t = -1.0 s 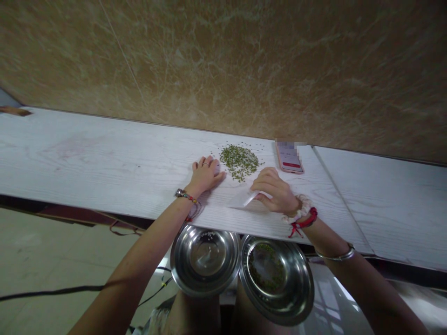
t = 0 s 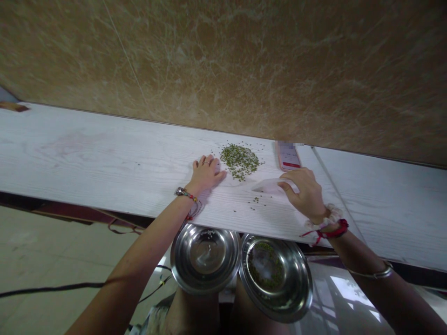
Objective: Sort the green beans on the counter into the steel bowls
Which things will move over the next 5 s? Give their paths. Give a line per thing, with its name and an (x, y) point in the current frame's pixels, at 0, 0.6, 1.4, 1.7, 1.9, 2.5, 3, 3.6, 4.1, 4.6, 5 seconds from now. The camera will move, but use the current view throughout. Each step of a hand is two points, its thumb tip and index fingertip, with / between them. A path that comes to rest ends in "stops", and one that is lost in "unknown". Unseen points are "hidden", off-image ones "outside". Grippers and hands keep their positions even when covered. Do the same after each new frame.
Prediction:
translucent plastic scraper: (270, 186) (274, 230) (291, 218) (259, 197) (260, 202) (348, 239) (315, 252) (247, 202) (269, 224) (287, 219) (264, 172)
left hand: (224, 172)/(219, 163) (226, 172)/(220, 158) (235, 178)/(240, 165) (230, 176)/(235, 163) (228, 176)/(235, 164) (239, 183)/(245, 178) (237, 183)/(243, 177) (228, 175)/(235, 169) (230, 176)/(237, 171) (228, 174)/(235, 170) (224, 172)/(232, 167)
right hand: (278, 182)/(278, 182) (290, 232)/(288, 234) (312, 219)/(310, 219) (266, 194)/(266, 192) (268, 194)/(266, 193) (361, 241)/(365, 241) (329, 255)/(331, 253) (247, 199)/(246, 197) (281, 225)/(278, 221) (303, 217)/(300, 216) (273, 166)/(272, 166)

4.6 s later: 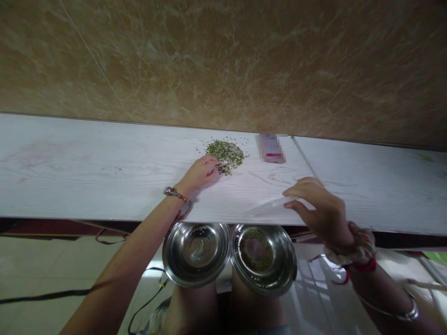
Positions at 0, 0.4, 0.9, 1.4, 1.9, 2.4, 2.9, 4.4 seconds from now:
translucent plastic scraper: (269, 205) (247, 164) (240, 165) (243, 167) (244, 167) (246, 169) stops
left hand: (215, 170)/(222, 165) (210, 168)/(218, 163) (208, 167)/(213, 159) stops
right hand: (282, 201)/(280, 201) (254, 158)/(255, 158) (245, 163)/(245, 162) (248, 163)/(248, 163) (248, 165)/(249, 164) (251, 165)/(252, 164) stops

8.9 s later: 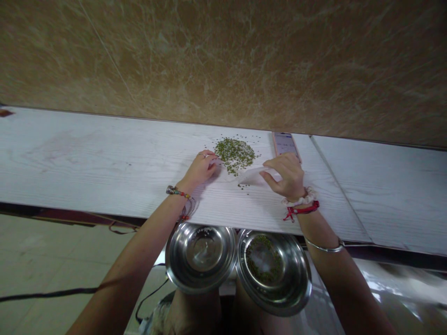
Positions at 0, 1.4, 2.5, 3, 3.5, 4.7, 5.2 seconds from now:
translucent plastic scraper: (251, 174) (252, 174) (258, 193) (262, 209) (274, 240) (255, 165) (260, 170)
right hand: (260, 171)/(261, 169) (260, 169)/(261, 168) (266, 191)/(266, 190) (274, 211)/(272, 208) (295, 246)/(289, 242) (265, 162)/(267, 161) (265, 167)/(267, 165)

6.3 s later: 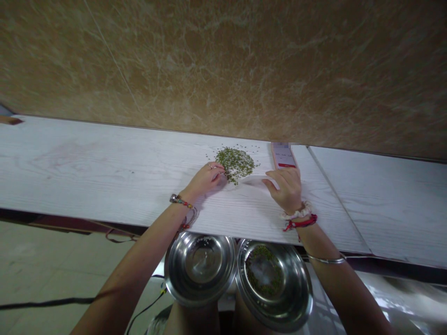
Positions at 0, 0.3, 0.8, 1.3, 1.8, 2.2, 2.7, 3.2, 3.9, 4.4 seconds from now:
translucent plastic scraper: (256, 181) (254, 180) (254, 183) (252, 183) (250, 185) (249, 186) (249, 188) (248, 188) (253, 187) (266, 187)
right hand: (261, 178)/(262, 177) (260, 178)/(261, 177) (260, 180)/(260, 179) (259, 181)/(261, 180) (256, 183)/(257, 181) (255, 184)/(256, 181) (258, 184)/(258, 182) (256, 188)/(256, 184) (260, 185)/(260, 181) (275, 187)/(275, 186)

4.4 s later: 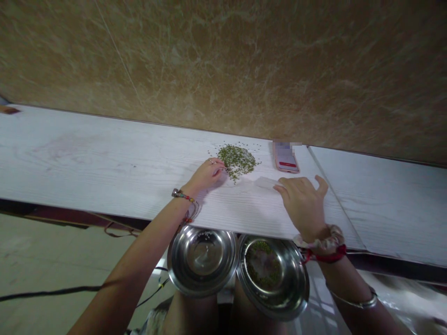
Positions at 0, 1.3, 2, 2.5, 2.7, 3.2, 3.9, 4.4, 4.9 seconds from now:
translucent plastic scraper: (267, 184) (241, 188) (255, 186) (223, 206) (211, 218) (221, 202) (254, 177) (246, 179) (249, 179)
left hand: (220, 171)/(227, 171) (204, 172)/(202, 161) (201, 181)/(202, 168) (198, 185)/(201, 172) (199, 186)/(201, 172) (198, 185)/(201, 172) (199, 173)/(199, 168) (197, 160)/(197, 159) (198, 163)/(201, 161)
right hand: (277, 184)/(277, 184) (248, 190)/(251, 190) (264, 188)/(269, 193) (227, 209)/(233, 214) (215, 222)/(221, 228) (233, 206)/(236, 207) (263, 172)/(259, 170) (255, 180)/(250, 178) (258, 181)/(252, 179)

